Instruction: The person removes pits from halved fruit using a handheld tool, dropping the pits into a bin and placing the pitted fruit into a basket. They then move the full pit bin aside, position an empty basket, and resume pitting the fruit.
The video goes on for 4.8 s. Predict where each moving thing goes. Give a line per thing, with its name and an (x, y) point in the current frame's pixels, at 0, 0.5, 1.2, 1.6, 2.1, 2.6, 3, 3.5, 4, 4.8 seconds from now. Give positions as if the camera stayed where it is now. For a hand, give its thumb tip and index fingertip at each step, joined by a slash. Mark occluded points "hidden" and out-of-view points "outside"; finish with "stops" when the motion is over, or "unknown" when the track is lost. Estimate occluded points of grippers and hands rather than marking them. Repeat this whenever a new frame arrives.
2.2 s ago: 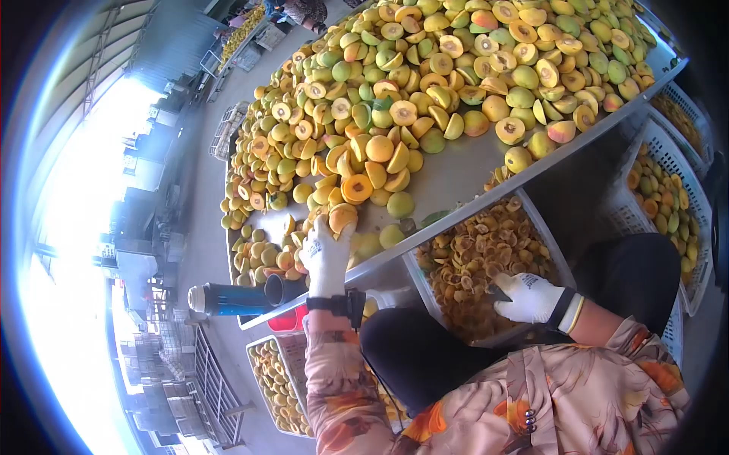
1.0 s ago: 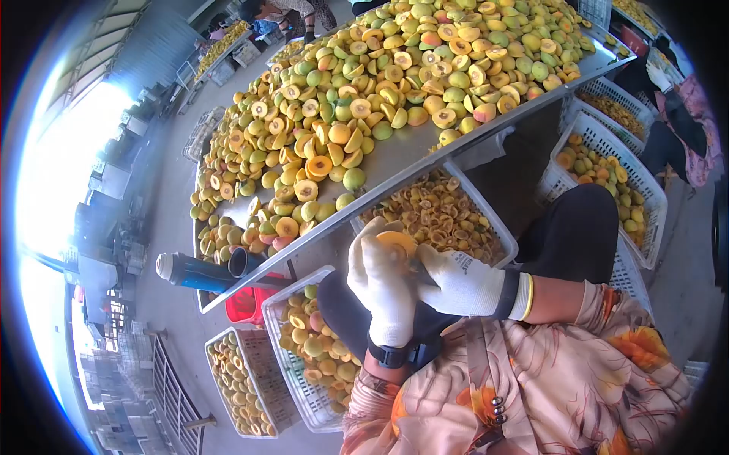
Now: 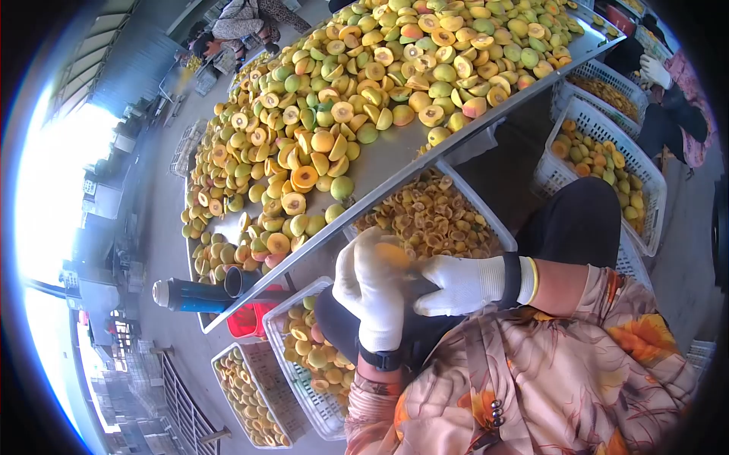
metal pitting tool: (417, 283) (419, 278) (416, 258) (425, 251) (415, 235) (415, 269) (417, 284) (413, 291) (410, 296) (436, 255)
orange peach half: (390, 255) (394, 250) (343, 272) hidden hidden hidden hidden hidden hidden hidden
yellow-green peach half: hidden hidden hidden hidden (311, 217) (385, 256) (383, 277) (387, 268) (390, 270) hidden
left hand: (359, 244)/(374, 234) (364, 237)/(382, 225) (298, 261)/(334, 245) (284, 254)/(271, 248) (298, 217)/(301, 204) (361, 267)/(373, 226) (378, 278)/(378, 239) (365, 266)/(375, 247) (364, 255)/(387, 244) (288, 318)/(293, 316)
right hand: (424, 308)/(393, 288) (422, 299)/(389, 278) (442, 290)/(445, 293) (434, 265)/(437, 256) (421, 252)/(423, 239) (420, 288)/(415, 276) (419, 308)/(419, 284) (400, 312)/(395, 286) (414, 325)/(417, 321) (444, 277)/(450, 268)

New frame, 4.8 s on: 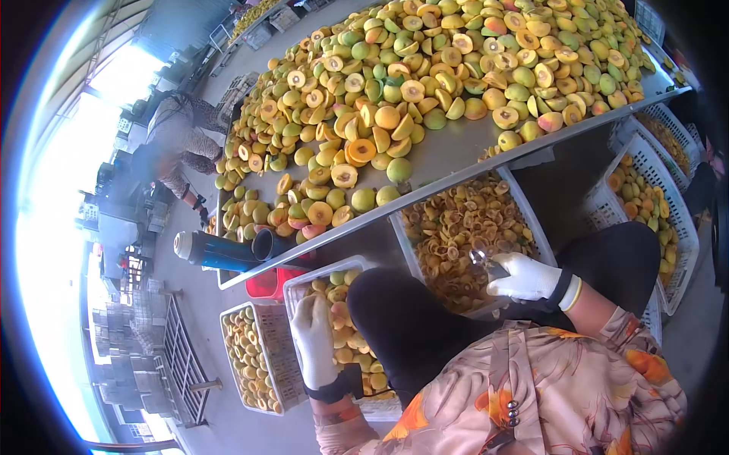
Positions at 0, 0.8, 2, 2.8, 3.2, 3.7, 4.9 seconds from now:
metal pitting tool: (487, 265) (478, 266) (474, 308) (470, 298) (471, 297) (479, 301) (493, 262)
yellow peach half: (344, 175) hidden (452, 292) (450, 279) (457, 279) (469, 269) hidden
left hand: (321, 299)/(325, 297) (349, 179)/(332, 171) (437, 282)/(442, 263) (428, 267)/(443, 255) (439, 260)/(453, 254) (452, 252)/(463, 238) (325, 294)/(322, 289)
right hand: (491, 290)/(496, 281) (482, 284)/(486, 269) (462, 326)/(465, 300) (461, 318)/(461, 296) (472, 312)/(473, 290) (479, 331)/(463, 310) (498, 273)/(503, 262)

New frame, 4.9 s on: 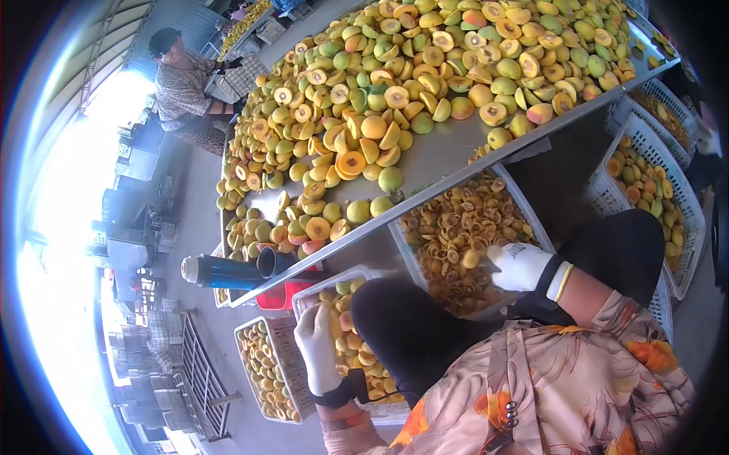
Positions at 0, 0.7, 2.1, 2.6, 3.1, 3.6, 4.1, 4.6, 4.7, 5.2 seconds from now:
metal pitting tool: (490, 265) (473, 243) (469, 317) (473, 259) (481, 256) (480, 254) (441, 284) (458, 316) (458, 320) (460, 305)
yellow peach half: (341, 230) (338, 218) (462, 301) (362, 287) hidden hidden hidden hidden hidden hidden
orange peach half: (352, 164) (352, 164) (352, 164) (352, 164) (352, 164) (348, 167) (418, 262) (440, 291) (441, 291) (443, 280)
left hand: (326, 309)/(323, 304) (348, 226)/(332, 223) (442, 275)/(461, 264) (325, 277)/(354, 260) (328, 201)/(309, 189) (356, 169)/(336, 165) (402, 253)/(412, 237) (407, 280)/(429, 258) (409, 279)/(435, 260) (404, 267)/(438, 249)
right hand: (495, 276)/(501, 263) (476, 255)/(483, 243) (467, 348)/(449, 332) (480, 274)/(482, 260) (481, 268)/(484, 255) (479, 265)/(482, 250) (443, 297)/(444, 286) (454, 339)/(442, 314) (456, 345)/(438, 320) (464, 334)/(440, 310)

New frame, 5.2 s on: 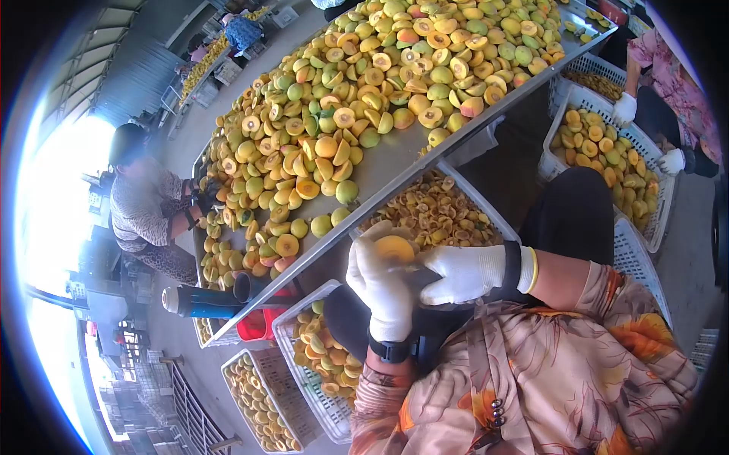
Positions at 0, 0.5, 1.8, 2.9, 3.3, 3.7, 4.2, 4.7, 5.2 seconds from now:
metal pitting tool: (418, 275) (418, 274) (455, 274) (452, 276) (453, 277) (643, 177) (598, 366) (605, 400) (570, 198)
left hand: (356, 240)/(387, 226) (363, 228)/(408, 222) (337, 382)/(317, 379) (366, 412)/(364, 409) (313, 349)/(310, 351) (366, 237)/(350, 234) (427, 250)/(417, 250) (463, 276)/(459, 275) (502, 306)/(506, 303)
right hand: (427, 300)/(401, 284) (428, 302)/(430, 304) (459, 285)/(451, 270) (456, 286)/(450, 273) (461, 289)/(454, 281) (623, 201)/(632, 196) (587, 366)/(598, 358) (595, 402)/(602, 395) (557, 215)/(556, 217)

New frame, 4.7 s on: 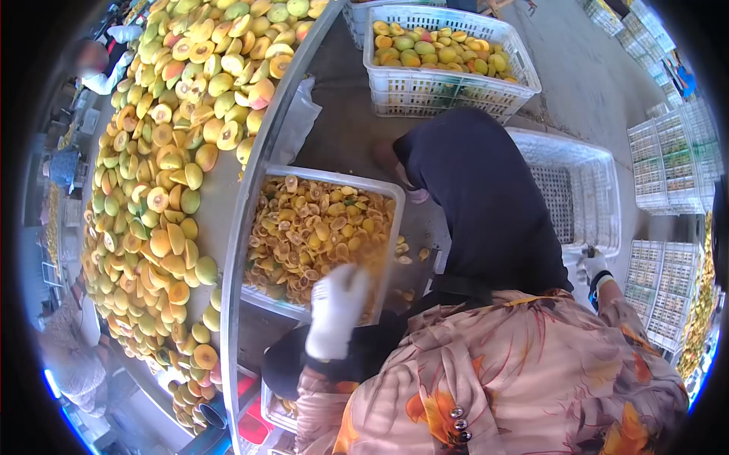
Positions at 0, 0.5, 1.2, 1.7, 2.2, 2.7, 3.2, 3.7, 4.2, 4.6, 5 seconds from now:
metal pitting tool: (589, 253) (422, 115) hidden hidden hidden hidden (427, 198) (413, 178) (417, 190) (419, 198) (422, 205)
left hand: (364, 273)/(360, 272) (427, 256)/(429, 250) (420, 280)/(417, 283) (417, 284)/(412, 283) (416, 287)/(410, 283) (418, 284)/(410, 277) (436, 223)/(421, 211) (384, 273)/(388, 278) (408, 291)/(405, 290) (410, 288)/(405, 286) (407, 284)/(401, 280)
right hand: (581, 262)/(582, 251) (418, 144)/(418, 146) (422, 254)/(424, 253) (414, 252)/(414, 251) (408, 257)/(405, 251) (409, 260)/(405, 252) (428, 215)/(425, 213) (413, 188)/(414, 183) (423, 214)/(421, 214) (415, 215)/(413, 212) (433, 205)/(431, 205)

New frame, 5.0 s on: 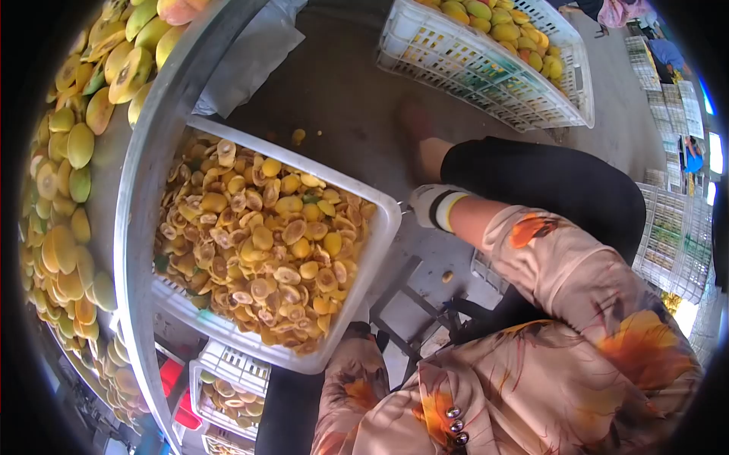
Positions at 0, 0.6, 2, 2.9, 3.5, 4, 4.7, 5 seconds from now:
metal pitting tool: (406, 208) (394, 187) (393, 185) hidden hidden hidden hidden hidden
empty white plastic basket: (634, 238) (634, 238) (634, 238) (580, 241) (577, 237) (580, 236) (656, 241) hidden
left hand: (360, 289)/(353, 280) (361, 282)/(354, 278) (381, 280)/(368, 276) (454, 213)/(450, 165) unknown
right hand: (421, 214)/(417, 210) (403, 233)/(401, 196) (409, 209)/(411, 187) (587, 269)/(595, 267) (558, 284)/(552, 286) (567, 278)/(562, 279) (630, 306)/(630, 297) (698, 297)/(699, 269)

